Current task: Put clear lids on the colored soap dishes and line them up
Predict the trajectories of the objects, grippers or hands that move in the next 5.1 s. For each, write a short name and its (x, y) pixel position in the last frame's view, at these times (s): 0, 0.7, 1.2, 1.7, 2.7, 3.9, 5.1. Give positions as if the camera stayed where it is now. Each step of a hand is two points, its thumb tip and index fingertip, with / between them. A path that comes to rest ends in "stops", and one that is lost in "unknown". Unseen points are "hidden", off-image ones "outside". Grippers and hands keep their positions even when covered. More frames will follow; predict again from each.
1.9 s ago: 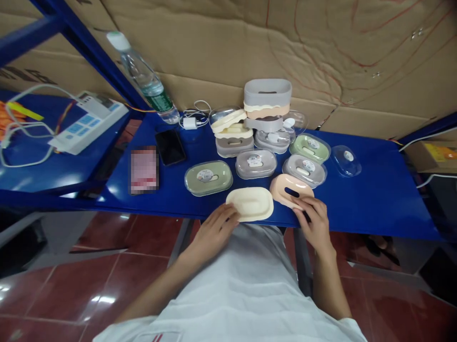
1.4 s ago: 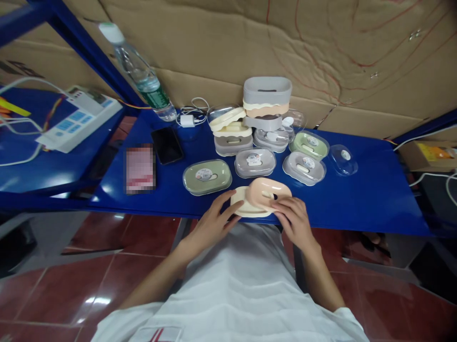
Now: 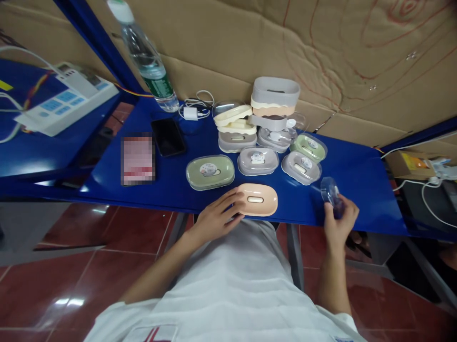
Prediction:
peach soap dish: (256, 199) (254, 199) (264, 202) (337, 200) (338, 183) stops
clear lid with sticker: (331, 196) (254, 197) (264, 200) (338, 198) (339, 181) stops
cream soap dish base: (233, 115) (233, 115) (233, 115) (233, 115) (230, 113) (251, 194) (253, 193)
left hand: (240, 214)/(247, 206) (240, 214)/(241, 193) (240, 213)/(244, 196) (213, 196)/(218, 187) (218, 128)/(220, 121) (230, 188)/(238, 180) (221, 133)/(222, 130)
right hand: (323, 204)/(335, 195) (254, 217)/(259, 197) (266, 218)/(272, 200) (327, 208)/(349, 199) (276, 198)/(273, 186) (263, 210)/(258, 205) (265, 209)/(260, 203)

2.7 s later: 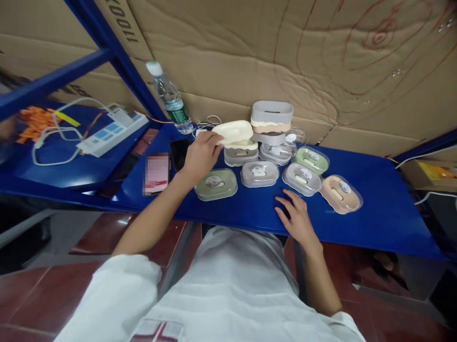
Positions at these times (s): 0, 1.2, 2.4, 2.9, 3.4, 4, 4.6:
cream soap dish base: (233, 132) (251, 204) (254, 203) (256, 212) hidden hidden hidden
grey soap dish: (241, 156) (241, 156) (235, 151) (255, 191) (257, 201) (263, 204) (333, 192)
left hand: (222, 145)/(224, 139) (231, 197)/(238, 191) (224, 149)/(226, 146) (235, 202)/(239, 197) (244, 217)/(249, 211) (239, 216)/(242, 213) (216, 199)/(219, 185)
right hand: (278, 208)/(275, 197) (265, 221)/(260, 215) (266, 219)/(262, 214) (271, 221)/(278, 202) (267, 220)/(265, 210) (275, 225)/(271, 215) (336, 208)/(339, 202)

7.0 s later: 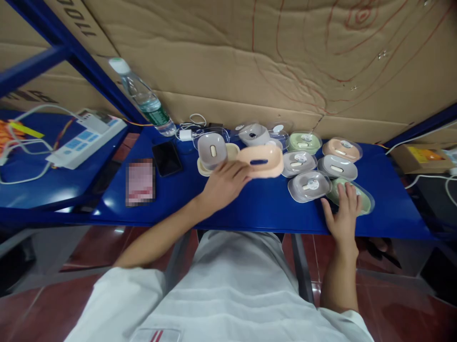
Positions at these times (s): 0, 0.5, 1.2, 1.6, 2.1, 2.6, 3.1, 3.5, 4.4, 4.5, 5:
peach soap dish: (260, 161) (257, 193) (259, 191) (260, 191) (276, 186) (267, 192) (247, 204) (246, 204) (245, 208) stops
grey soap dish: (212, 150) (212, 150) (220, 136) (213, 139) stops
cream soap dish base: (204, 169) (204, 169) (204, 169) (219, 162) (244, 198) (241, 208) hidden hidden hidden hidden hidden
clear lid with sticker: hidden (265, 154) (265, 154) (265, 154) (265, 154) (265, 154) (265, 154) (263, 157) (246, 206) stops
left hand: (250, 178)/(252, 172) (235, 199)/(239, 186) (218, 146)/(216, 141) (229, 176)/(232, 168) (220, 213)/(228, 213) (232, 224)/(230, 209) (234, 223)/(240, 207) (235, 221)/(240, 207) (234, 223)/(231, 194) stops
right hand: (322, 201)/(336, 184) (265, 214)/(258, 198) (266, 213)/(261, 197) (266, 213)/(261, 197) (280, 206)/(279, 193) (275, 211)/(271, 200) (261, 223)/(246, 215) (267, 178)/(264, 160) (257, 227)/(243, 208) stops

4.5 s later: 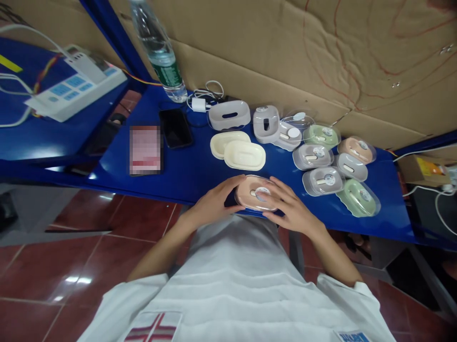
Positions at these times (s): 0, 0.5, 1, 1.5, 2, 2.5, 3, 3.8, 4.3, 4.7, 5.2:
peach soap dish: (258, 194) (257, 194) (361, 181) (385, 190) stops
grey soap dish: (266, 123) (266, 123) (266, 123) (266, 123) (266, 123) (266, 123) (263, 179) (257, 185) (253, 184) (254, 185) (261, 187)
cream soap dish base: (245, 156) (245, 156) (245, 156) (245, 155) (258, 180) (254, 176) (258, 193) hidden hidden hidden hidden
clear lid with sticker: (260, 192) (259, 192) (362, 179) (386, 188) stops
clear lid with sticker: (270, 114) (270, 114) (270, 114) (270, 114) (270, 114) (270, 114) (270, 114) (270, 114) (269, 122) (279, 125) (277, 186)
left hand: (246, 207)/(245, 178) (246, 206)/(247, 178) (242, 199)/(248, 177) (238, 188)/(248, 170) (245, 196)/(255, 191) (247, 194)/(252, 185) (244, 194)/(254, 179) (247, 198)/(256, 190) (257, 149)/(272, 136) (267, 141)/(285, 116) (268, 200)/(281, 172)
right hand: (266, 212)/(259, 194) (263, 212)/(257, 195) (341, 201)/(376, 186) (388, 183)/(388, 191) (306, 193)/(299, 184) (260, 150)/(261, 136) (285, 191)/(280, 185) (269, 206)/(263, 195) (268, 206)/(267, 189) (273, 204)/(279, 186) (269, 208)/(273, 194)

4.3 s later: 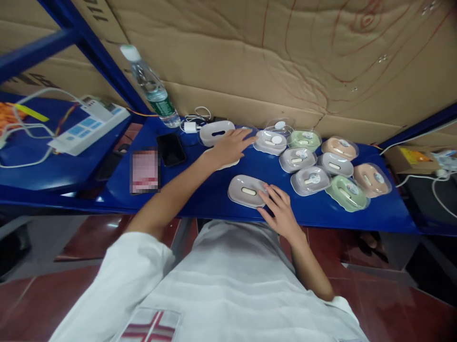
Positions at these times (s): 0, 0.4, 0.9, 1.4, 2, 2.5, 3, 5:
grey soap dish: (248, 191) (250, 190) (256, 192) (250, 193) (250, 194) (250, 195) (249, 195) (348, 146)
clear lid with sticker: (247, 133) (258, 134) (258, 186) (249, 188) (251, 191) (252, 192) (251, 192) (348, 143)
left hand: (244, 158)/(256, 144) (253, 150)/(266, 125) (258, 203)/(268, 176) (249, 210)/(259, 181) (249, 212)/(257, 183) (251, 213)/(258, 185) (250, 215)/(255, 185) (221, 181)/(226, 177)
right hand: (260, 209)/(256, 192) (264, 207)/(266, 188) (261, 211)/(261, 196) (261, 210)/(251, 198) (257, 210)/(254, 192) (257, 213)/(257, 192) (257, 213)/(256, 194) (341, 159)/(363, 144)

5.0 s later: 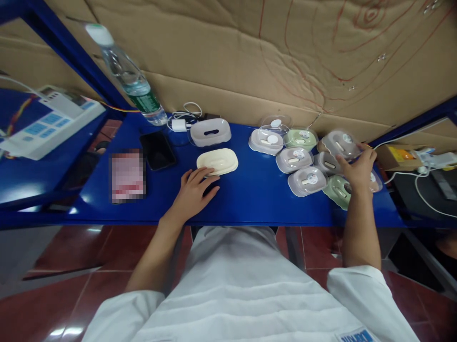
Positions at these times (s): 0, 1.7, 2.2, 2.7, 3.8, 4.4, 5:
grey soap dish: (341, 147) hidden hidden (336, 144) (256, 202) (253, 205) (249, 204)
clear lid with sticker: (343, 144) hidden hidden (337, 141) (258, 200) (254, 202) (250, 202)
left hand: (216, 186)/(221, 181) (216, 187)/(221, 182) (217, 187)/(220, 181) (217, 187)/(220, 181) (248, 221)/(245, 183) (248, 222)/(252, 190) (248, 222)/(249, 185)

